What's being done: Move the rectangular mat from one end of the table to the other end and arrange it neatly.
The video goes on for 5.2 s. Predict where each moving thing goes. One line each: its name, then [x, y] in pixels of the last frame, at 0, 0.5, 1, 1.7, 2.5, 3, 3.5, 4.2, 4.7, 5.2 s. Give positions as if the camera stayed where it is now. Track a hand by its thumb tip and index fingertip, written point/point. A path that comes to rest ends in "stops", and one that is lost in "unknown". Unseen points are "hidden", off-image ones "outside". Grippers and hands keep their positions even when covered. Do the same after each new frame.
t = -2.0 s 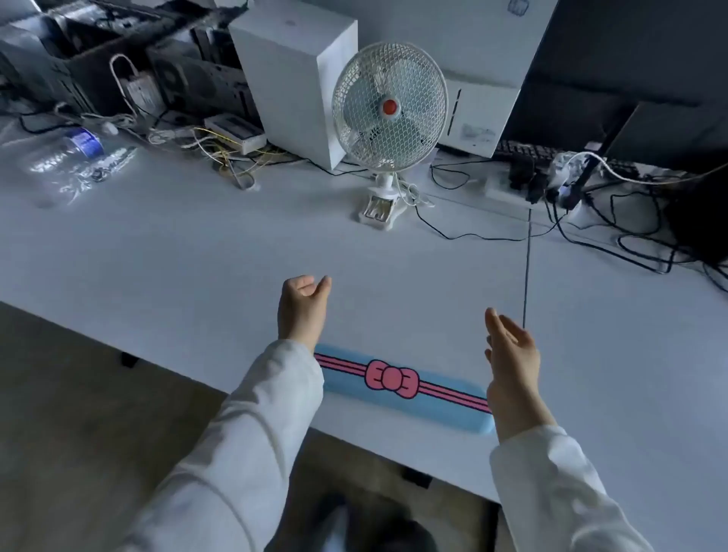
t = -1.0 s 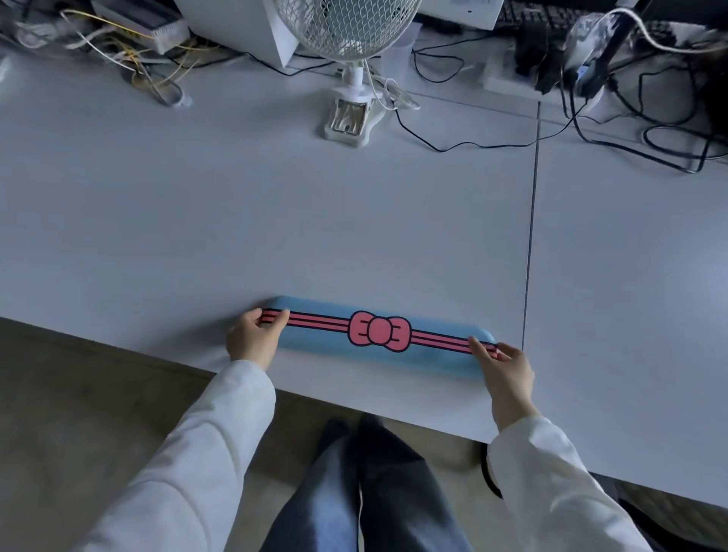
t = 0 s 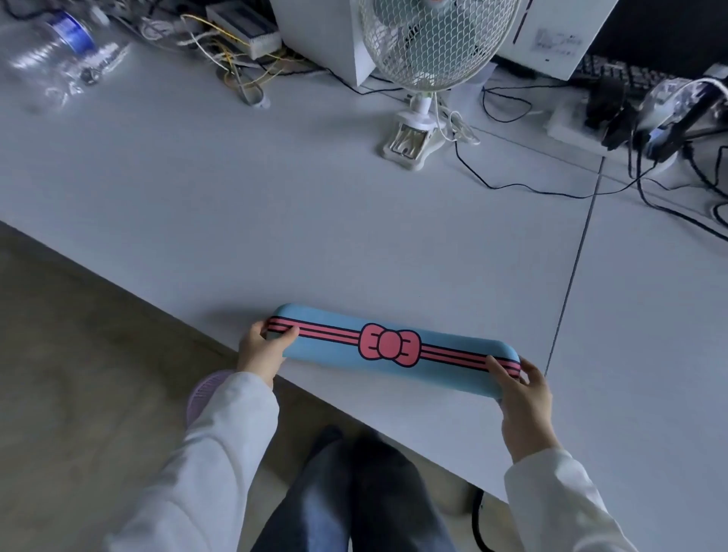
blue rectangular mat with pink bow: [390, 347] [292, 348] [30, 491] outside outside outside outside outside outside outside
left hand: [297, 327]/[286, 323] [174, 374]/[167, 370] outside outside outside outside outside outside outside outside
right hand: [487, 356]/[503, 350] [396, 315]/[413, 296] [133, 405]/[161, 366] outside outside outside outside outside outside outside

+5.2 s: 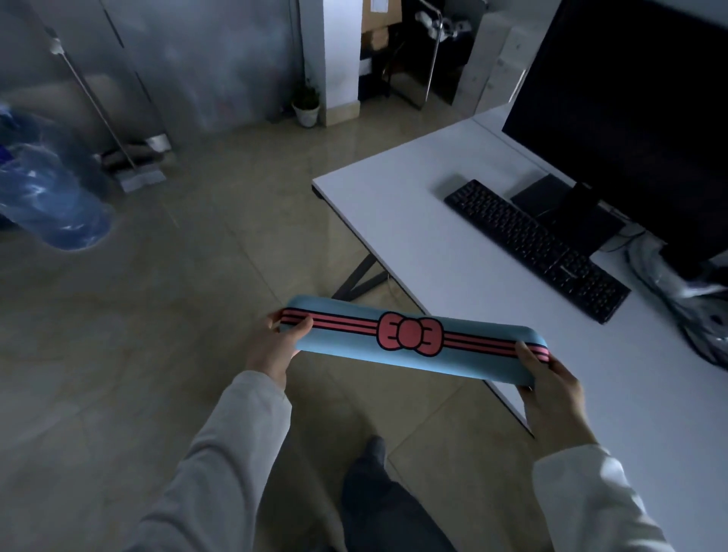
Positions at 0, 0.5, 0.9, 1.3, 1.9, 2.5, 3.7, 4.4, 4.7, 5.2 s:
blue rectangular mat with pink bow: [409, 337] [467, 266] [492, 259] [472, 273] [472, 287] [473, 287] [493, 278] stops
left hand: [314, 316]/[297, 309] [393, 232]/[383, 226] [438, 209]/[428, 206] [449, 211]/[441, 205] [452, 211]/[444, 209] [459, 226]/[444, 226] [447, 229]/[436, 224] [484, 246]/[478, 244] [495, 262]/[491, 265] [488, 263]/[481, 260]
right hand: [516, 341]/[520, 338] [558, 278]/[558, 282] [568, 287]/[571, 289] [518, 316]/[518, 326] [537, 330]/[546, 369] [519, 317]/[516, 361] [556, 316]/[557, 327] [531, 283]/[530, 289] [504, 274]/[505, 278] [516, 284]/[518, 289]

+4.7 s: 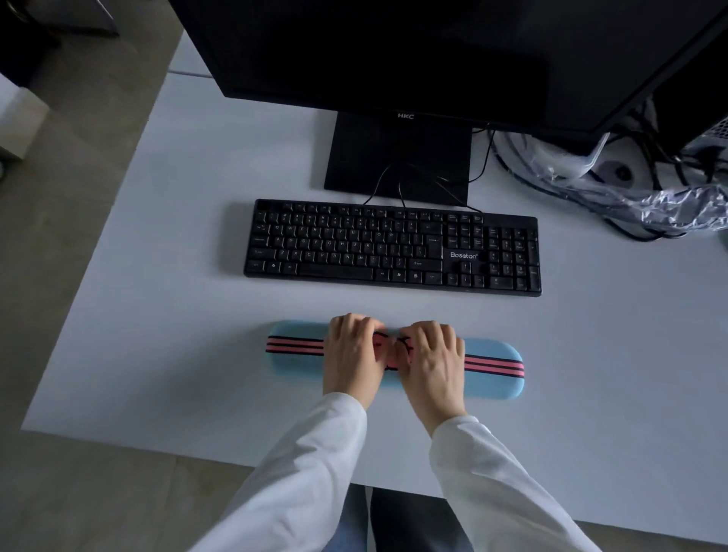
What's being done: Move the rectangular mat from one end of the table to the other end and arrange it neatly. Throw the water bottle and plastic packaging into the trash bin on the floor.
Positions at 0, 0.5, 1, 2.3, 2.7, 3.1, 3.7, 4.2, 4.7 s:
left hand: [382, 340]/[379, 335] [372, 332]/[362, 330] [319, 324]/[315, 325] [455, 426]/[451, 430] outside outside outside outside outside
right hand: [403, 343]/[407, 340] [424, 338]/[430, 335] [476, 342]/[475, 340] outside outside outside outside outside outside

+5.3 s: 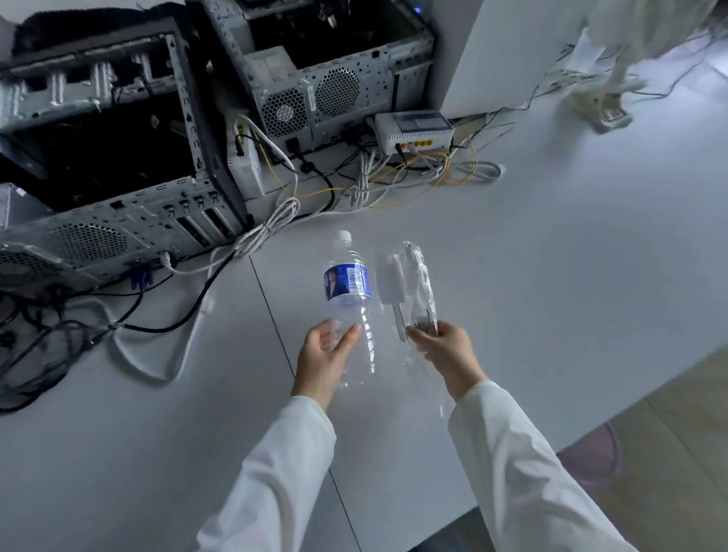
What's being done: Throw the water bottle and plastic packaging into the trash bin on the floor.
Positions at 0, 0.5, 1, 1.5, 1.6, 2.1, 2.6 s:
clear water bottle with blue label: [350, 310] [512, 394] outside outside outside [671, 473] [578, 448]
clear plastic packaging: [414, 313] [602, 451] outside outside outside [718, 526] [604, 473]
left hand: [361, 325]/[342, 321] [530, 423]/[491, 395] outside/[724, 516] outside outside/[727, 494] [694, 476]/[654, 458] [595, 445]/[573, 446]
right hand: [405, 333]/[408, 332] [592, 454]/[598, 465] outside outside outside [727, 516]/[717, 527] [607, 464]/[600, 473]

